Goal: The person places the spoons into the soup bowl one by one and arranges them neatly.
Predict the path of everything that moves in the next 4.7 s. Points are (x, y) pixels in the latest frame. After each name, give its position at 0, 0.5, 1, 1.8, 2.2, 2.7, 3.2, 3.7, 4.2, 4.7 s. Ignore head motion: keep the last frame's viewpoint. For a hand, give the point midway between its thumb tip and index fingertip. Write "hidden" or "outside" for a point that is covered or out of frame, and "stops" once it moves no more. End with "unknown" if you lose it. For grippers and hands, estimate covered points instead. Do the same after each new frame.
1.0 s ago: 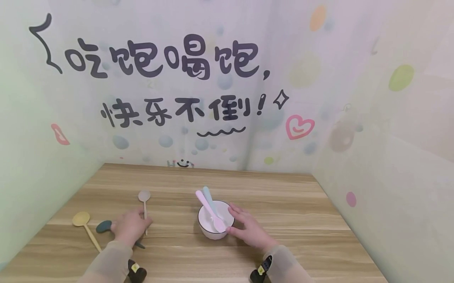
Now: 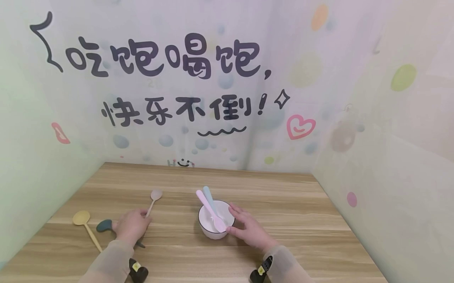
pale beige spoon: (151, 206) (154, 205) (154, 205) (156, 203) (161, 200) (164, 198) (169, 196) (177, 202) (184, 206) (193, 208)
left hand: (149, 214) (148, 215) (148, 213) (150, 210) (155, 207) (156, 205) (159, 203) (165, 207) (172, 209) (180, 209)

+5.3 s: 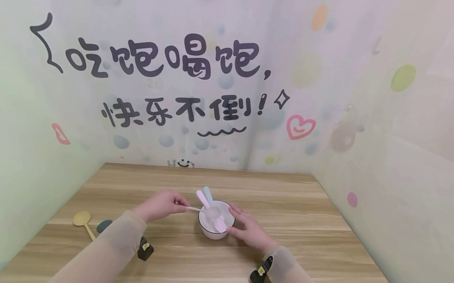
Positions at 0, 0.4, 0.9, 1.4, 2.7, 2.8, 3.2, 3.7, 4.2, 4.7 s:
pale beige spoon: (199, 210) (203, 213) (204, 216) (204, 217) (207, 215) stops
left hand: (188, 209) (190, 211) (194, 212) (197, 213) (201, 209) (202, 209) (202, 207) (200, 203) (194, 200) (191, 197)

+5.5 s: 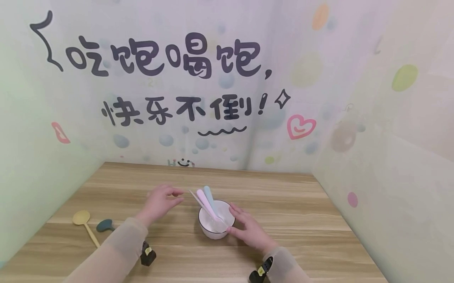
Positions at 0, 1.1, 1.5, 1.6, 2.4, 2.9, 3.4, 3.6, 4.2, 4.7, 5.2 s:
dark teal spoon: (112, 228) (112, 228) (112, 228) (112, 228) (112, 228) (112, 228) (128, 235) (131, 232) (146, 228) (150, 227) (161, 221)
left hand: (183, 196) (168, 201) (158, 207) (155, 209) (127, 211) (112, 218) (124, 227) (128, 225) (143, 221) (147, 229) (151, 225)

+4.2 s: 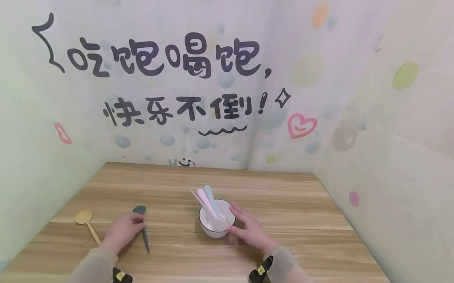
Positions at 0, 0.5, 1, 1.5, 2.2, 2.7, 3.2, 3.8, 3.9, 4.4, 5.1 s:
dark teal spoon: (143, 226) (147, 225) (158, 219) (158, 219) (158, 214) (155, 210) (154, 210) (154, 211) (154, 211) stops
left hand: (144, 220) (148, 228) (152, 224) (153, 225) (151, 221) stops

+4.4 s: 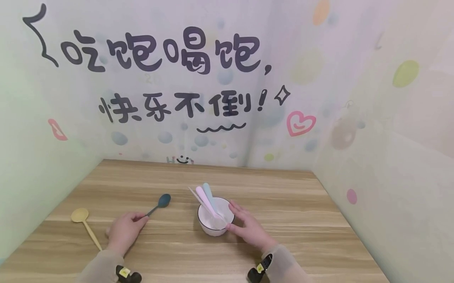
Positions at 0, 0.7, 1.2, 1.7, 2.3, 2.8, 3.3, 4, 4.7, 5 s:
dark teal spoon: (153, 210) (153, 209) (153, 205) (154, 201) (161, 194) (169, 195) (179, 195) (195, 202) (204, 207) (204, 208)
left hand: (147, 217) (148, 216) (148, 212) (148, 208) (153, 201) (161, 199) (170, 201) (185, 204) (195, 207) (196, 208)

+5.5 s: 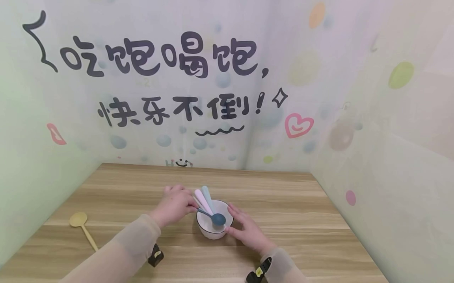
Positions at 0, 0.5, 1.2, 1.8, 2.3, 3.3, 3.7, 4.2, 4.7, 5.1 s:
left hand: (196, 211) (196, 212) (198, 211) (198, 209) (198, 207) (176, 199) (162, 200) (139, 204) (118, 209) (108, 216)

